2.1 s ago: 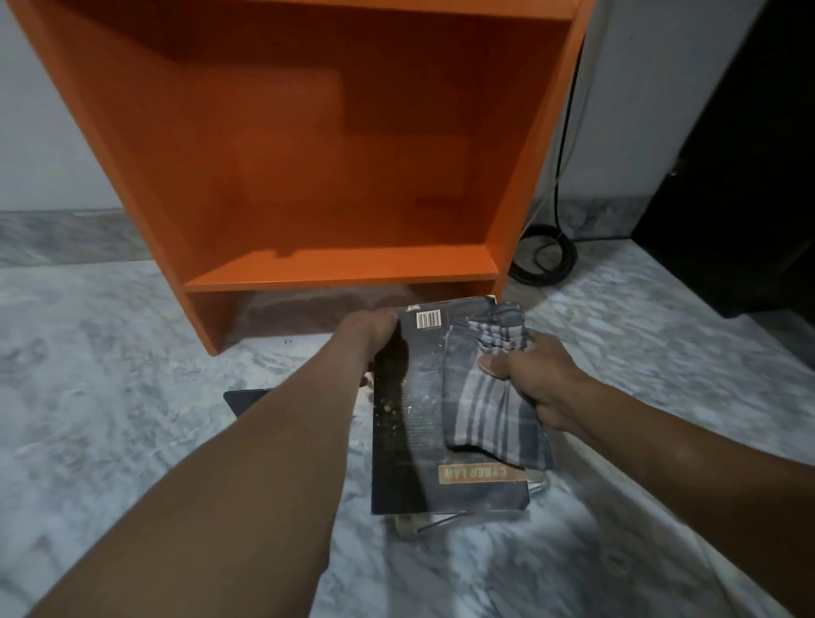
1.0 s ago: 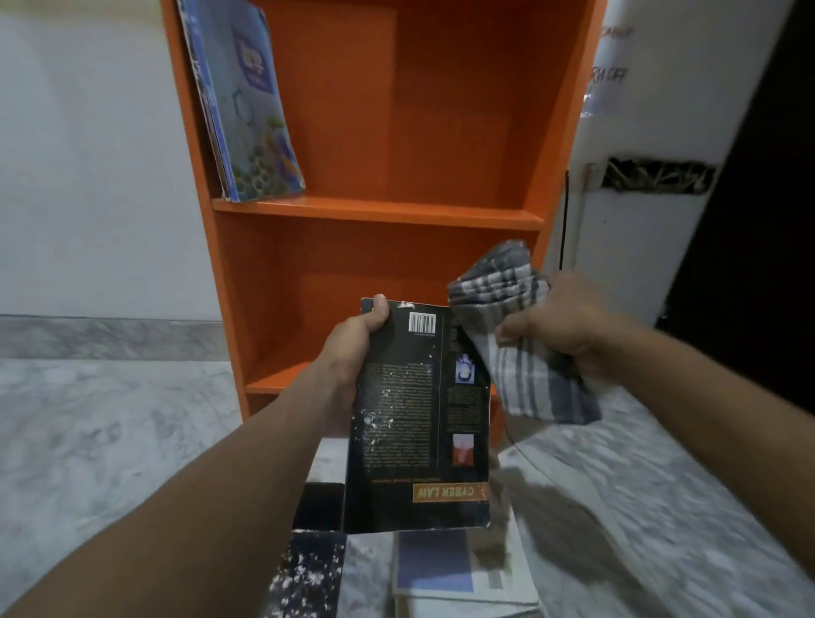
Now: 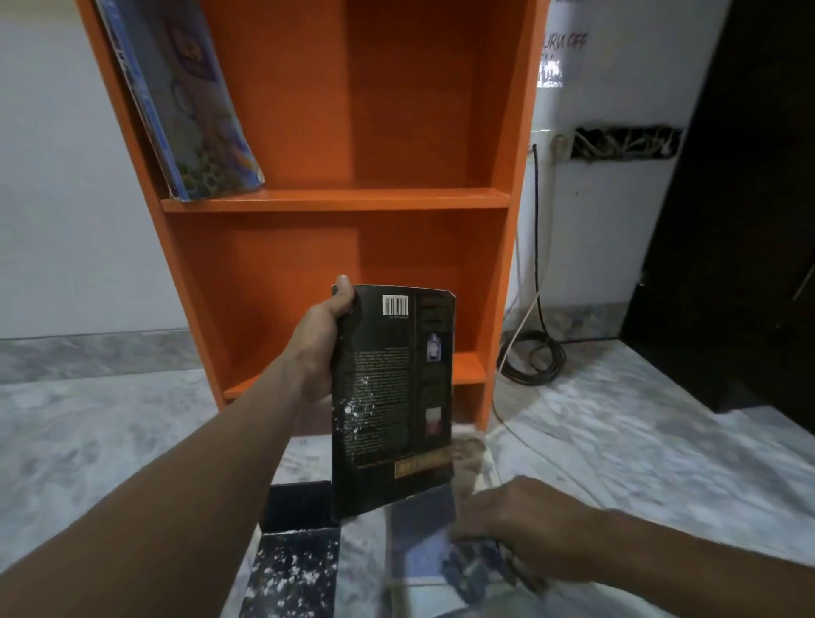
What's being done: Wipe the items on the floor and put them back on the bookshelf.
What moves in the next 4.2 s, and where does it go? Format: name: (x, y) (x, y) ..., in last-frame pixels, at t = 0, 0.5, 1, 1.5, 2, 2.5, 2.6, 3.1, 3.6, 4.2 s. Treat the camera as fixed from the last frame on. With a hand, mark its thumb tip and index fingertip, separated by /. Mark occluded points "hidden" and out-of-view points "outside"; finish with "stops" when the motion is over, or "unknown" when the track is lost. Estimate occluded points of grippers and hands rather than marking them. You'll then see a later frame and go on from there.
black Cyber Law book: (393, 398) (402, 383) (409, 396) (407, 385) (401, 368) (435, 353) (437, 354) (432, 364) (404, 365) (416, 354)
gray plaid cloth: (484, 567) (402, 509) (385, 343) (415, 291) (470, 366) (513, 323) (534, 318) (490, 274) (492, 227) (454, 237)
left hand: (353, 277)/(389, 314) (361, 264)/(395, 301) (370, 268)/(410, 304) (360, 260)/(399, 293) (358, 262)/(374, 283) (417, 264)/(388, 276) (400, 273)/(396, 296) (382, 280)/(393, 280) (364, 280)/(382, 279) (370, 260)/(402, 278)
right hand: (460, 557)/(441, 537) (427, 513)/(383, 495) (417, 367)/(381, 321) (445, 319)/(413, 260) (466, 373)/(457, 323) (468, 367)/(472, 344) (473, 368)/(476, 349) (495, 304)/(487, 258) (497, 254)/(492, 189) (462, 275)/(448, 205)

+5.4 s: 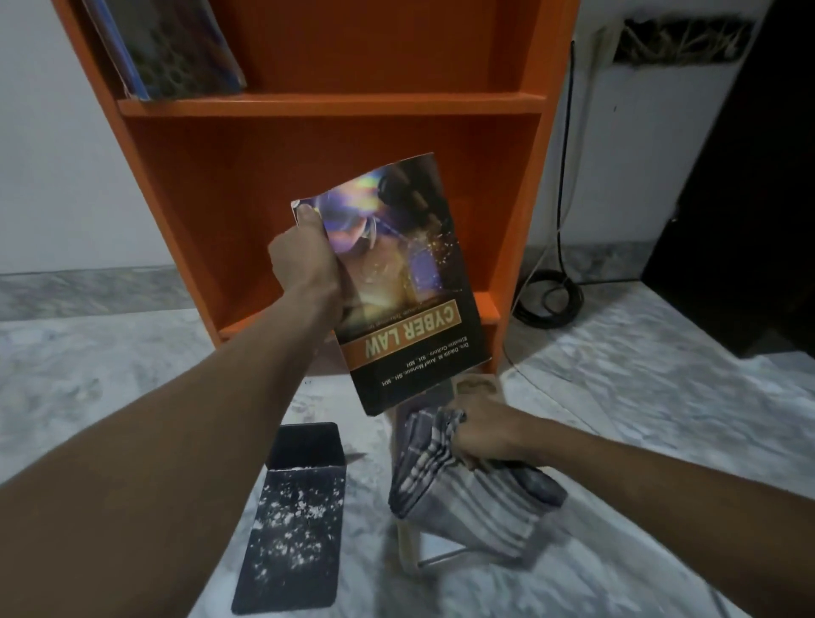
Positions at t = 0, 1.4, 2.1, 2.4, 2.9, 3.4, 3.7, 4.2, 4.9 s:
black Cyber Law book: (397, 283) (483, 166) (286, 77) outside outside outside outside outside outside
gray plaid cloth: (469, 491) (459, 476) stops
left hand: (304, 205)/(341, 222) (403, 269)/(411, 265) (253, 203)/(255, 184) (179, 98)/(180, 100) (144, 33)/(131, 36) (185, 44)/(170, 41) (166, 44)/(149, 35) (152, 46)/(119, 31) (107, 86)/(112, 95)
right hand: (457, 445)/(448, 442) (484, 17)/(493, 0) (362, 188)/(364, 182) (298, 62)/(321, 68) outside (262, 20)/(269, 31) (232, 18)/(236, 27) (215, 38)/(217, 41) (212, 59)/(221, 65)

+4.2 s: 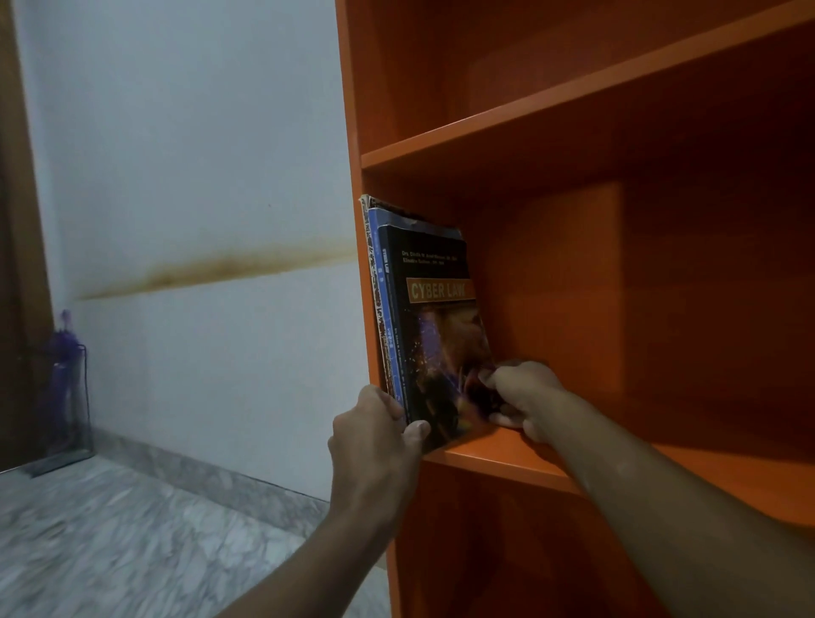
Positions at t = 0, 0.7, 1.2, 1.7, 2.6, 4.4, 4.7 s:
black Cyber Law book: (439, 334) (414, 508) stops
left hand: (427, 413)/(404, 407) (378, 462)/(379, 475) outside outside outside unknown
right hand: (482, 378)/(483, 376) (476, 411)/(483, 412) outside unknown

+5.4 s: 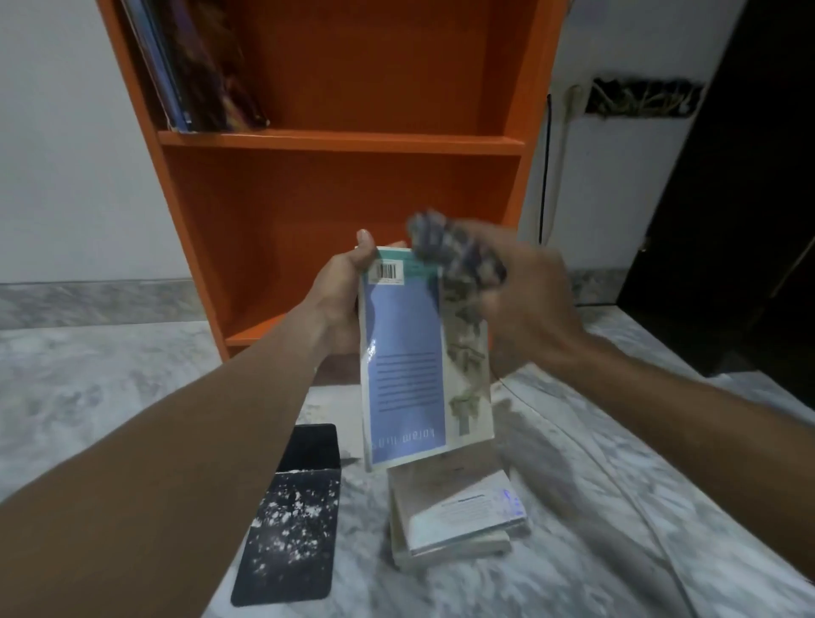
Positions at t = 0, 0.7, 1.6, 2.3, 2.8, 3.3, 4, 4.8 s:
gray plaid cloth: (455, 251) (422, 277) (518, 315) (495, 269) (488, 202) (482, 193) (441, 220) (409, 516)
blue and green kolam hias book: (425, 357) (449, 354) (436, 308) (440, 317) (425, 318) (420, 313) (439, 304) (403, 293)
left hand: (368, 232)/(410, 255) (387, 209)/(429, 232) (397, 199)/(366, 232) (388, 241)/(403, 239) (381, 245)/(396, 245) (371, 240)/(386, 251) (381, 221)/(408, 228) (340, 235)/(361, 241)
right hand: (473, 277)/(452, 226) (453, 304)/(425, 249) (470, 346)/(496, 347) (495, 306)/(480, 254) (499, 254)/(483, 167) (498, 231)/(484, 159) (458, 274)/(425, 201) (425, 483)/(387, 488)

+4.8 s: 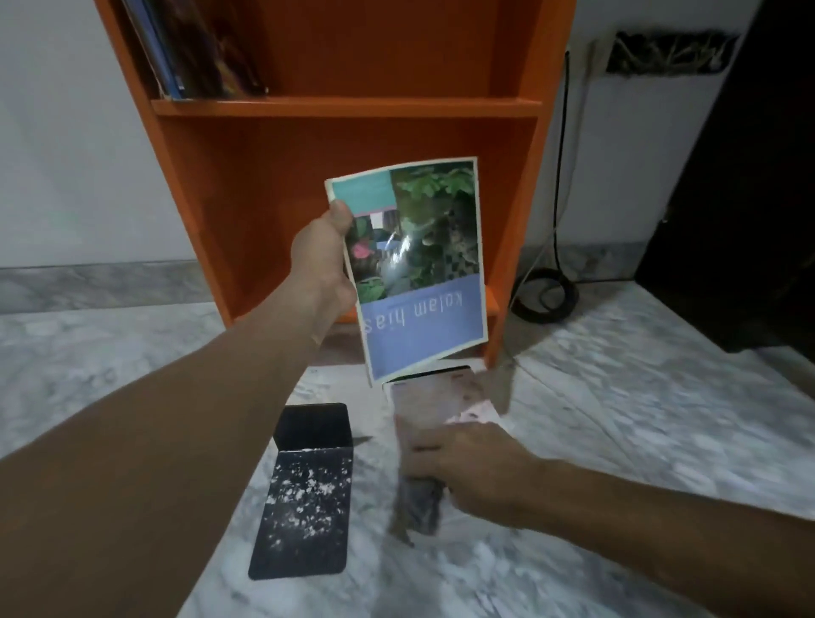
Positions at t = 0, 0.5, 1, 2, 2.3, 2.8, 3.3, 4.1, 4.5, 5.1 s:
gray plaid cloth: (424, 497) (470, 485) (473, 460) stops
blue and green kolam hias book: (414, 268) (418, 296) (438, 227) (411, 150) (355, 136) outside outside outside outside outside
left hand: (346, 207)/(368, 212) (343, 251)/(354, 263) (345, 243)/(361, 253) (371, 223)/(337, 215) (306, 233)/(291, 226) (186, 107)/(177, 93) (159, 38)/(139, 57) (210, 61)/(189, 54) (203, 56)/(187, 63) (188, 65)/(170, 67)
right hand: (439, 463)/(400, 467) (466, 444)/(458, 397) (492, 278)/(491, 259) (466, 248)/(476, 248) (422, 216)/(423, 223) (317, 35)/(362, 51) outside (264, 22)/(276, 31) (230, 35)/(238, 37) (216, 50)/(221, 37)

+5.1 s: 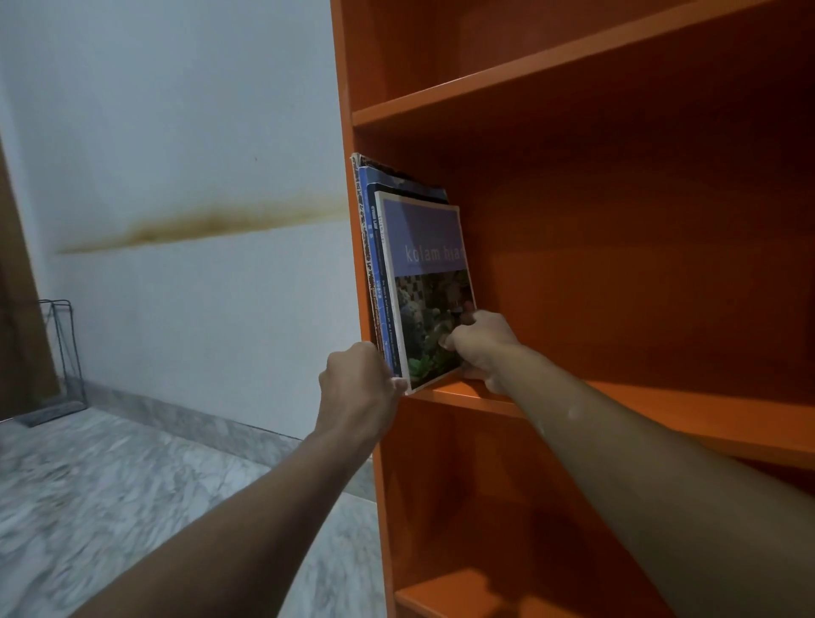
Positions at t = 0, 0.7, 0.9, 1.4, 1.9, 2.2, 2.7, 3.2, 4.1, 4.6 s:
left hand: (409, 370)/(395, 370) (387, 502)/(387, 511) outside outside outside outside outside outside outside outside
right hand: (440, 339)/(449, 323) (471, 533)/(474, 535) outside outside outside outside outside outside unknown

